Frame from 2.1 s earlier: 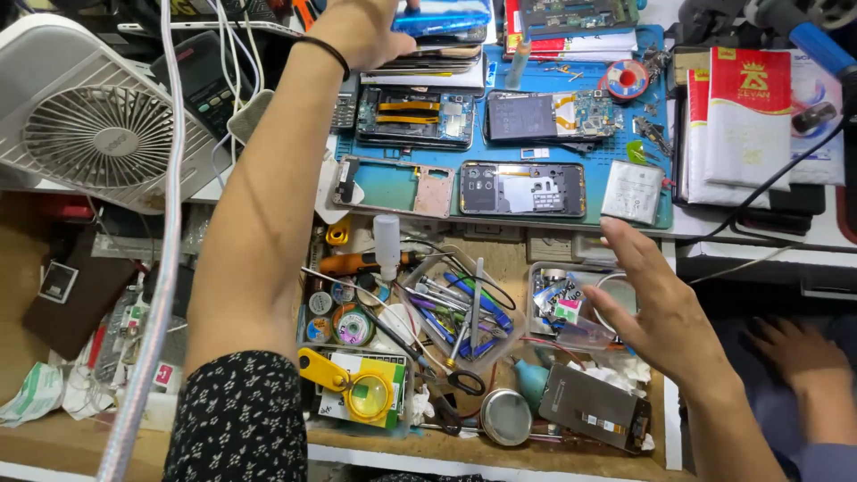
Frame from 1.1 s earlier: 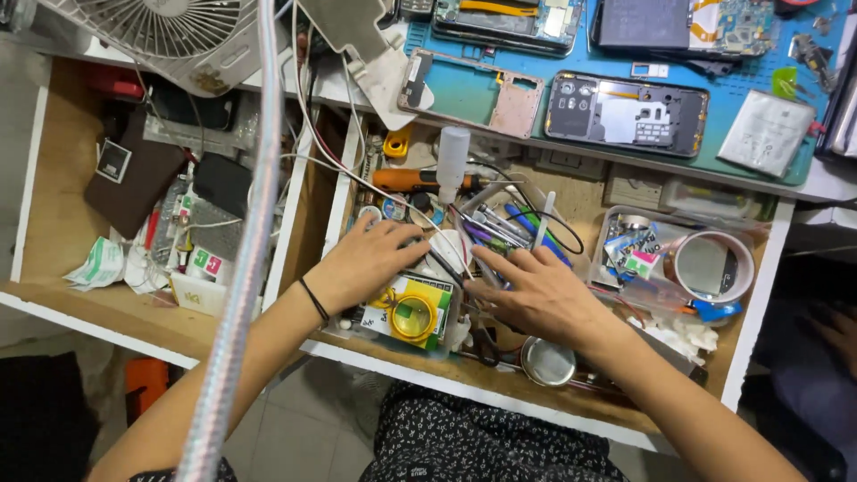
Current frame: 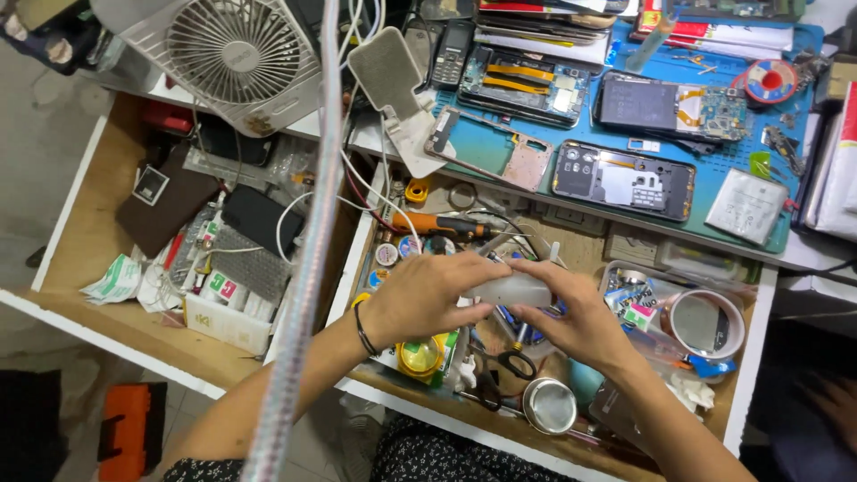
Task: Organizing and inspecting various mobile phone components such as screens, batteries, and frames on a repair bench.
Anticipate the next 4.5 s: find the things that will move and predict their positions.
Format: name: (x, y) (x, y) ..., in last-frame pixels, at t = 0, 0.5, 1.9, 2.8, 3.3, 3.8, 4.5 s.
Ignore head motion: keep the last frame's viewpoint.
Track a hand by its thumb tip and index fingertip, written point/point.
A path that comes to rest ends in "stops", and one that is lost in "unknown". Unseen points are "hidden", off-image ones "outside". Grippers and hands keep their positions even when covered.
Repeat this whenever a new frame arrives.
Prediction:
small translucent plastic bottle: (512, 291) (530, 255) (300, 97) stops
left hand: (487, 307)/(511, 271) (494, 304)/(493, 229) (316, 122)/(294, 91) (300, 111)/(278, 113) (437, 289)/(437, 288) (412, 234)/(437, 216) (441, 297)/(446, 297)
right hand: (512, 312)/(508, 259) (560, 267)/(534, 244) (592, 295)/(570, 263) (598, 299)/(584, 257) (545, 318)/(533, 286) (570, 297)/(557, 284) (575, 294)/(563, 281)

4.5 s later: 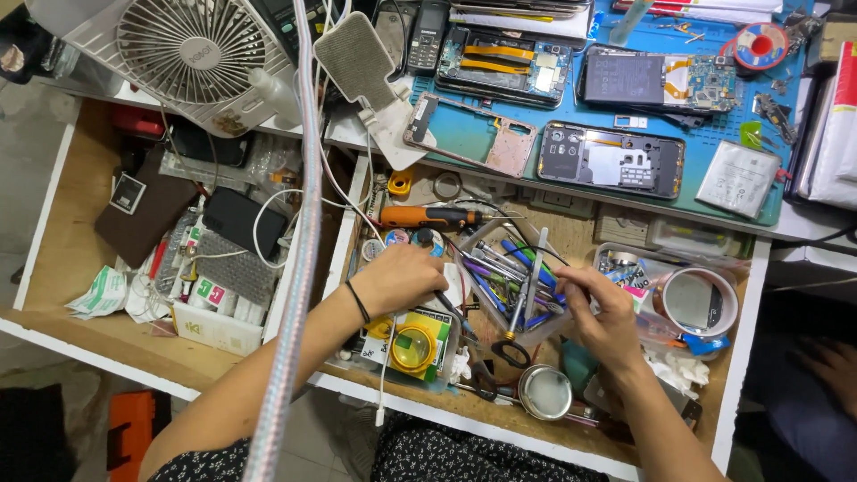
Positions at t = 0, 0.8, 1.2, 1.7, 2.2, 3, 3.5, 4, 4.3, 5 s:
black multimeter probe: (446, 303) (457, 233) (461, 225) (457, 205) (451, 219) (433, 291) stops
yellow folding magnifier: (398, 340) (398, 340) (398, 340) (398, 340) (398, 340) (398, 340) (398, 340) (398, 340) (398, 340) (407, 361)
left hand: (431, 291)/(436, 291) (428, 236)/(449, 229) (428, 232)/(449, 225) (423, 218)/(441, 208) (425, 224)/(445, 213) (407, 250)/(417, 243) (393, 272)/(405, 265) (375, 246)/(382, 254) (411, 269)/(408, 274) (404, 382)/(422, 325)
right hand: (566, 282)/(553, 269) (585, 275)/(572, 261) (585, 277)/(572, 261) (586, 275)/(573, 259) (587, 274)/(574, 258) (591, 272)/(581, 255) (592, 274)/(582, 255) stops

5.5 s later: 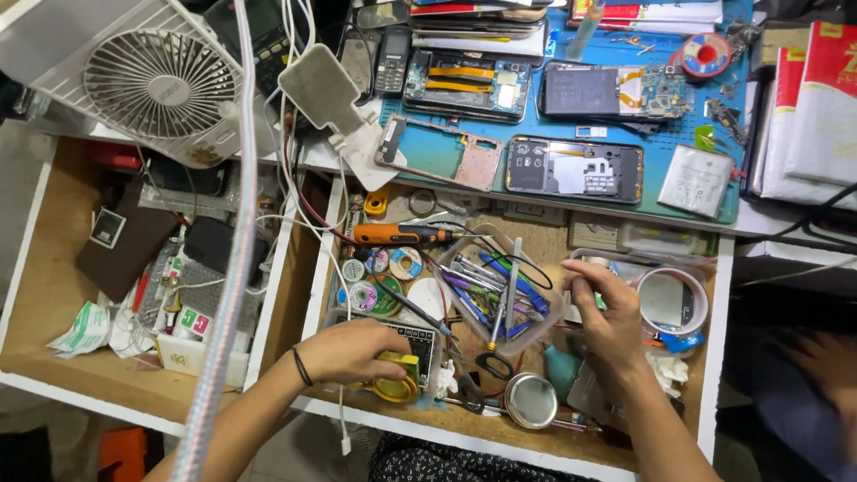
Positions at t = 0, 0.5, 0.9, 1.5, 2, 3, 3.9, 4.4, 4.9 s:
yellow folding magnifier: (388, 383) (423, 397) stops
yellow and white battery box: (399, 366) (398, 295) (564, 265) (641, 248) (660, 269) (680, 276) (724, 310) (552, 303) (536, 318)
clear plastic battery case: hidden hidden hidden hidden hidden hidden (579, 264) (469, 200) (571, 262)
grey and white phone battery: hidden hidden hidden hidden hidden hidden (582, 266) (469, 203) (569, 267)
left hand: (402, 376)/(406, 365) (376, 286)/(391, 271) (542, 223)/(545, 203) (578, 267)/(579, 250) (596, 277)/(595, 224) (596, 273)/(596, 259) (567, 265)/(558, 245) (448, 188)/(423, 151) (557, 238)/(554, 204)
right hand: (575, 276)/(563, 260) (572, 279)/(561, 263) (588, 275)/(552, 239) (665, 266)/(632, 216) (674, 279)/(652, 211) (736, 282)/(686, 215) (755, 352)/(722, 245) (535, 306)/(558, 251) (587, 268)/(569, 258)

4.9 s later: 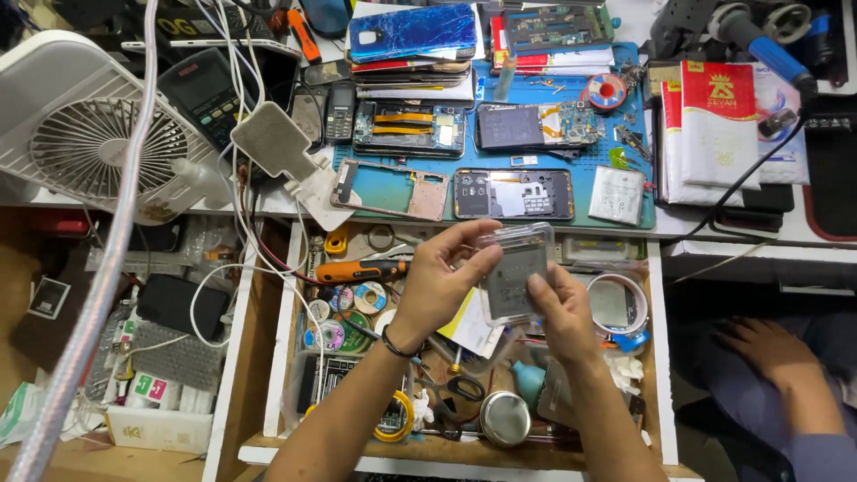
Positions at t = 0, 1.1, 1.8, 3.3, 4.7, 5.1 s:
clear plastic battery case: (517, 273) (539, 312) (545, 248) (525, 273) (525, 284) (538, 286)
grey and white phone battery: (516, 278) (539, 312) (545, 252) (525, 279) (524, 289) (534, 292)
left hand: (500, 252)/(494, 223) (537, 282)/(551, 271) (526, 267)/(527, 240) (508, 263)/(512, 255) (503, 262)/(503, 257) (517, 274)/(520, 273)
right hand: (532, 278)/(516, 271) (563, 299)/(519, 240) (533, 286)/(582, 224) (497, 291)/(547, 237) (531, 281)/(547, 250) (533, 275)/(534, 269)

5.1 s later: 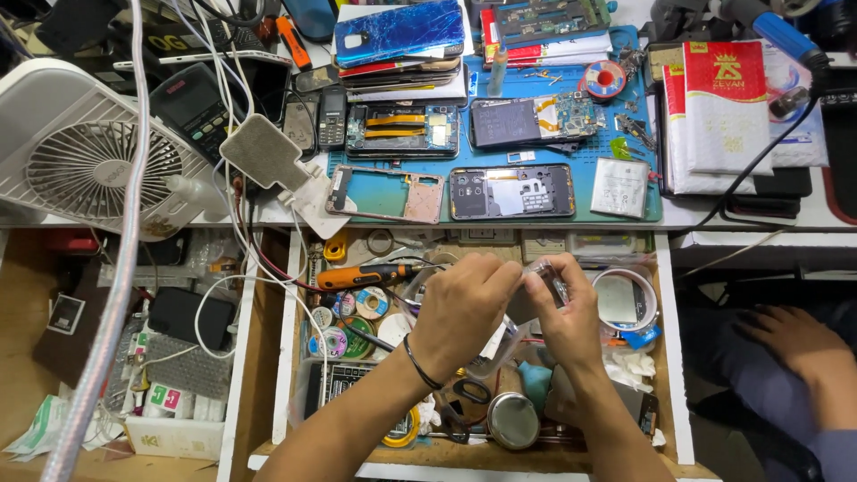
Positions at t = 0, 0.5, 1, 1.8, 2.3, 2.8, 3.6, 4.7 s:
clear plastic battery case: (534, 288) (533, 288) (538, 282) (509, 311) (514, 324) (537, 321) (553, 256) (545, 257)
grey and white phone battery: (530, 295) (530, 296) (537, 286) (504, 315) (509, 330) (526, 302) (553, 255) (546, 257)
left hand: (512, 277)/(515, 276) (505, 286)/(516, 291) (503, 278)/(514, 282) (494, 290)/(491, 290) (513, 309)/(505, 309) (539, 321)/(527, 319) (563, 294)/(593, 270) (544, 289)/(556, 257)
right hand: (529, 276)/(531, 270) (536, 286)/(533, 280) (533, 282)/(532, 275) (510, 292)/(510, 287) (523, 303)/(520, 297) (544, 318)/(550, 298) (564, 288)/(537, 300) (568, 297)/(556, 318)

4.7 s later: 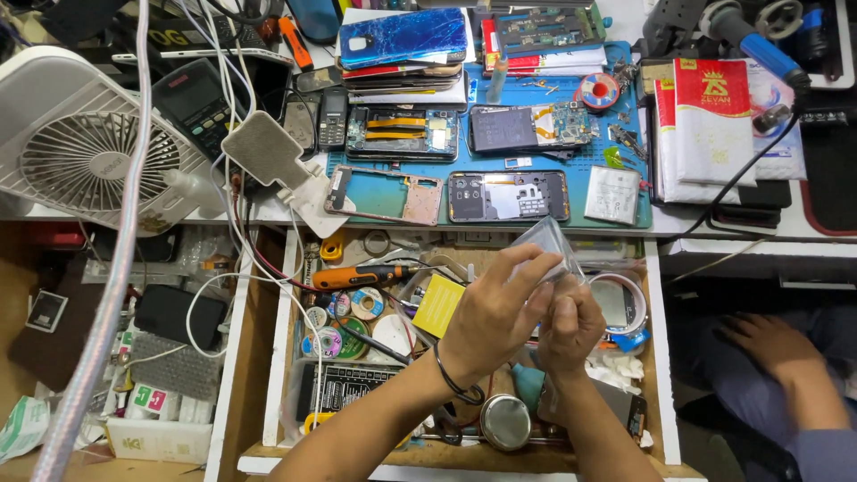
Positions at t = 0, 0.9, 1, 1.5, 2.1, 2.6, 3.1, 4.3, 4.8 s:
clear plastic battery case: (546, 257) (580, 258) (569, 262) (542, 283) (515, 263) (473, 323) stops
grey and white phone battery: (546, 257) (571, 255) (558, 259) (530, 284) (507, 285) (412, 265) (479, 275) (379, 268) (381, 267)
left hand: (545, 287)/(559, 256) (414, 277)/(419, 251) (432, 290)/(435, 266) (524, 302)/(525, 263) (511, 292)/(495, 264) (413, 242)/(409, 248) (492, 316)/(457, 242) (378, 289)/(400, 240) (382, 290)/(405, 240)
right hand: (566, 298)/(554, 319) (638, 263)/(625, 282) (624, 261)/(610, 282) (568, 271)/(555, 291) (567, 269)/(556, 275) (511, 270)/(515, 245) (487, 301)/(493, 304) (404, 156)/(402, 147) (404, 149)/(404, 144)

